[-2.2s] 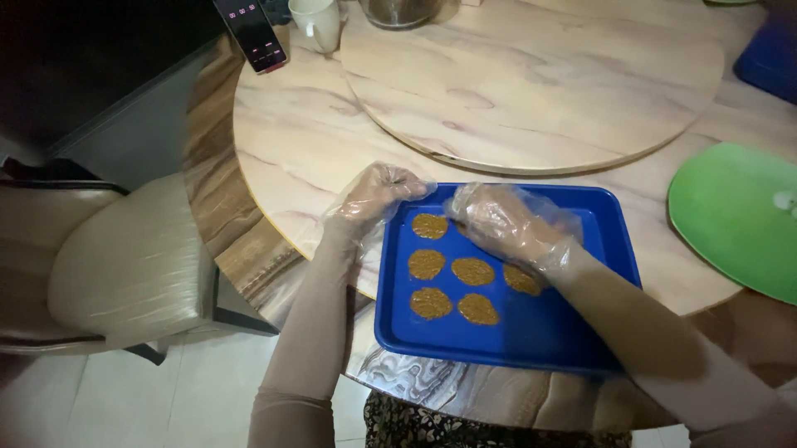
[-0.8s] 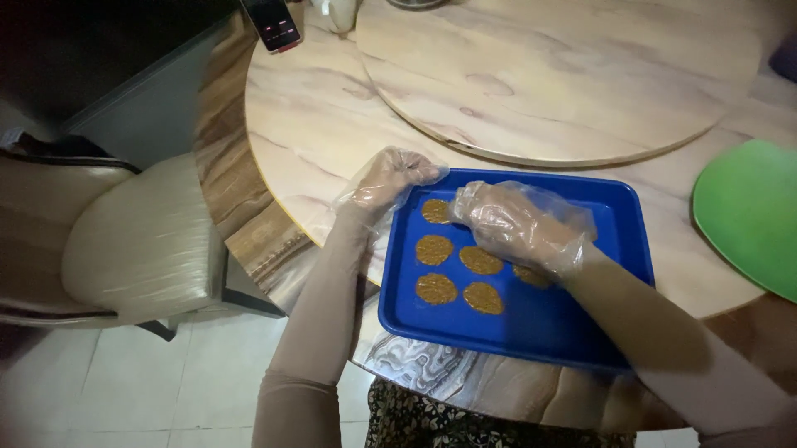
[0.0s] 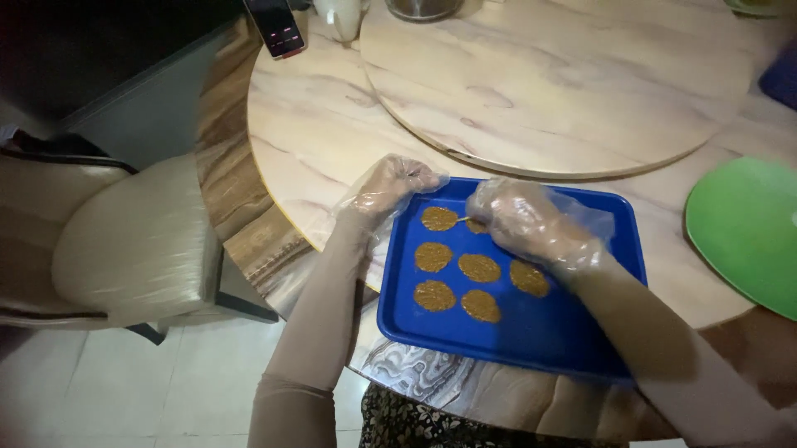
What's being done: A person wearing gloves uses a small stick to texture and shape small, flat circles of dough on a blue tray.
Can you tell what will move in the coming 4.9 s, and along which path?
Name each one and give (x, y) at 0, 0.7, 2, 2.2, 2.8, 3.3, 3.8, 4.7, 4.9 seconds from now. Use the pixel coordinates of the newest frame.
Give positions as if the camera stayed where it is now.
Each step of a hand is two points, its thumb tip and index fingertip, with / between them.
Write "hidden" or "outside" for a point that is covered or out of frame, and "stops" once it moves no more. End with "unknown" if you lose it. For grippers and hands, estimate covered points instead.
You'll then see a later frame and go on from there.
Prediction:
small wooden toothpick: (463, 219) (458, 221) (447, 223) (451, 215) (453, 211) (444, 213) (439, 216) hidden hidden
right hand: (483, 213)/(476, 221) (486, 216)/(481, 222) (472, 219)/(456, 224) (479, 214)/(461, 219) (474, 212)/(466, 210) (463, 212)/(454, 211) (456, 216)/(443, 211) (448, 210)/(440, 210) (447, 211)/(439, 210)

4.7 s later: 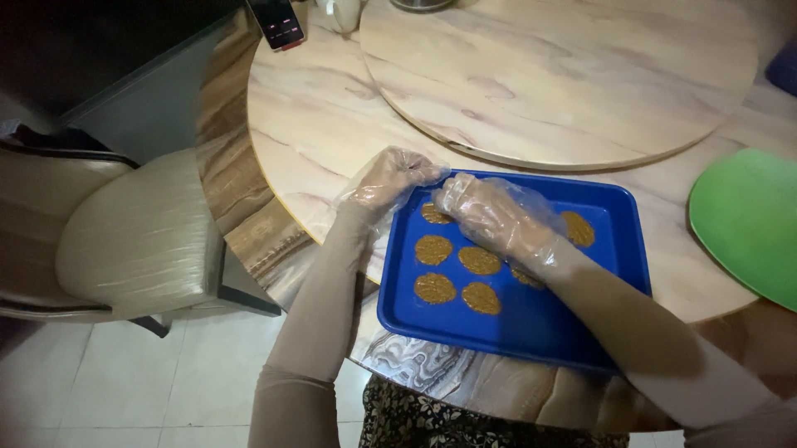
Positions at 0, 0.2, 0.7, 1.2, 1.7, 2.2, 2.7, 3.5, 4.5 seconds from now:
right hand: (449, 203)/(441, 203) (448, 204)/(440, 203) (443, 201)/(437, 206) (461, 195)/(461, 202) (479, 204)/(479, 213) (487, 210)/(478, 219) (485, 204)/(477, 213) (463, 206)/(457, 211) (464, 201)/(448, 205)

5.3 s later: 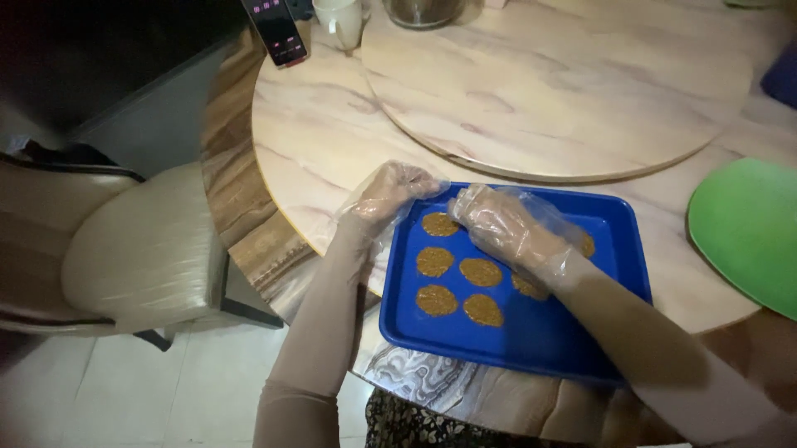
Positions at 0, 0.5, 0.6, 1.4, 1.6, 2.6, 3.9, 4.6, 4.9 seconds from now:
small wooden toothpick: (447, 221) (453, 216) (453, 213) (463, 227) (460, 223) (456, 215) (451, 217) (456, 216) (459, 215)
right hand: (465, 216)/(461, 219) (473, 220)/(467, 214) (477, 213)/(473, 208) (488, 222)/(479, 220) (485, 219)/(477, 218) (479, 212)/(477, 217) (479, 217)/(474, 219) (484, 210)/(478, 216) (485, 212)/(480, 213)

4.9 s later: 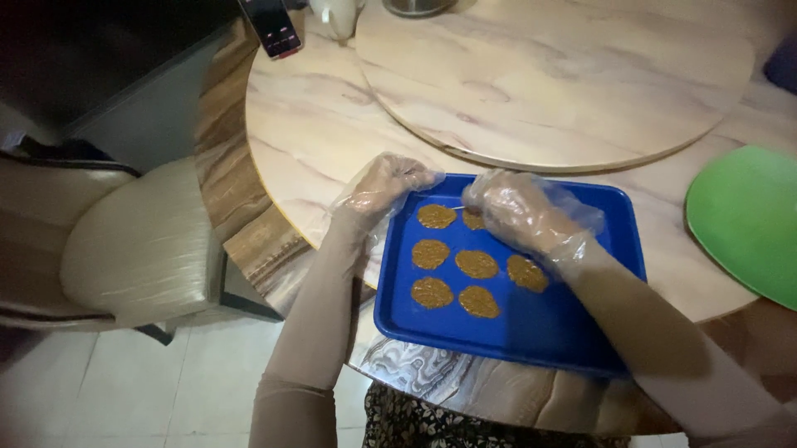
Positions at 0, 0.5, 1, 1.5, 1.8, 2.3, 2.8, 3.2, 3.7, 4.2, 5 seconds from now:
right hand: (483, 203)/(479, 205) (474, 202)/(466, 203) (483, 203)/(476, 202) (491, 205)/(482, 204) (487, 206)/(480, 208) (480, 209)/(474, 215) (488, 208)/(488, 217) (489, 208)/(491, 213) (485, 205)/(479, 222) (473, 212)/(468, 214) (472, 211)/(473, 218)

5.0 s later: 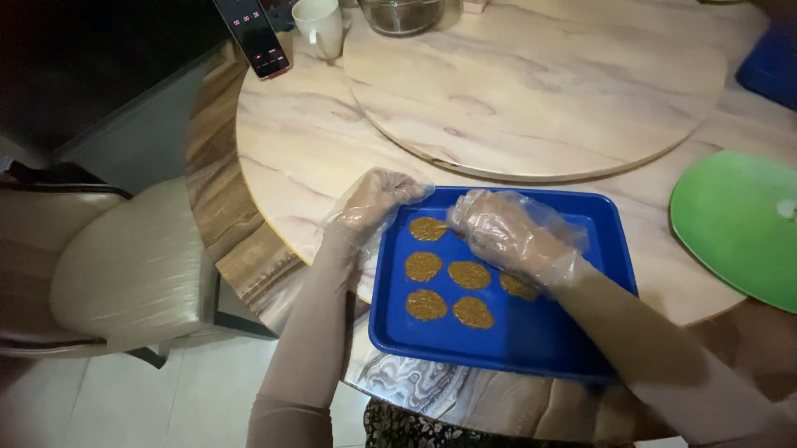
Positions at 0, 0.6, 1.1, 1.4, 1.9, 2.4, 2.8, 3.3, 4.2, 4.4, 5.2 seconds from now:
right hand: (462, 222)/(463, 228) (461, 224)/(458, 224) (459, 220)/(459, 225) (466, 221)/(464, 224) (469, 220)/(466, 217) (465, 223)/(467, 223) (457, 220)/(458, 223) (459, 222)/(457, 225) (448, 217)/(447, 221) (444, 221)/(441, 224) (463, 217)/(460, 222)

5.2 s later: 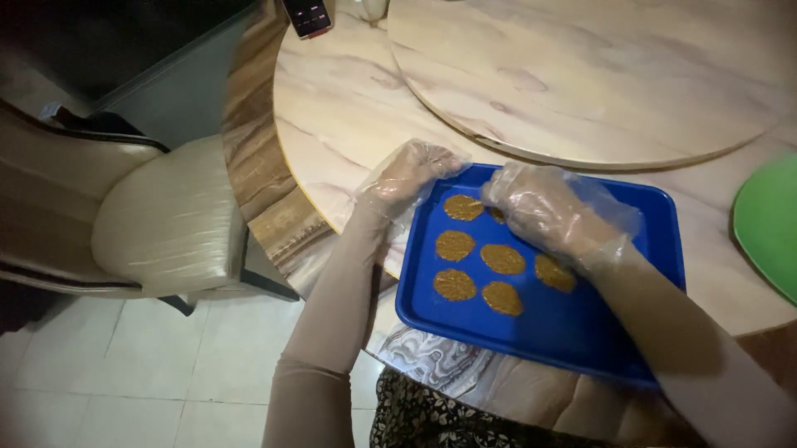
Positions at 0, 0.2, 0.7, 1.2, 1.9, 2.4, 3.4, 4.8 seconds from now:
small wooden toothpick: (477, 204) (480, 223) (483, 213) (490, 205) (513, 191) (515, 200) (526, 229) (519, 218)
right hand: (500, 201)/(496, 207) (492, 213)/(494, 218) (505, 213)/(504, 212) (510, 201)/(510, 209) (526, 185)/(532, 188) (523, 197)/(532, 197) (562, 224)/(553, 230) (535, 214)/(533, 213)

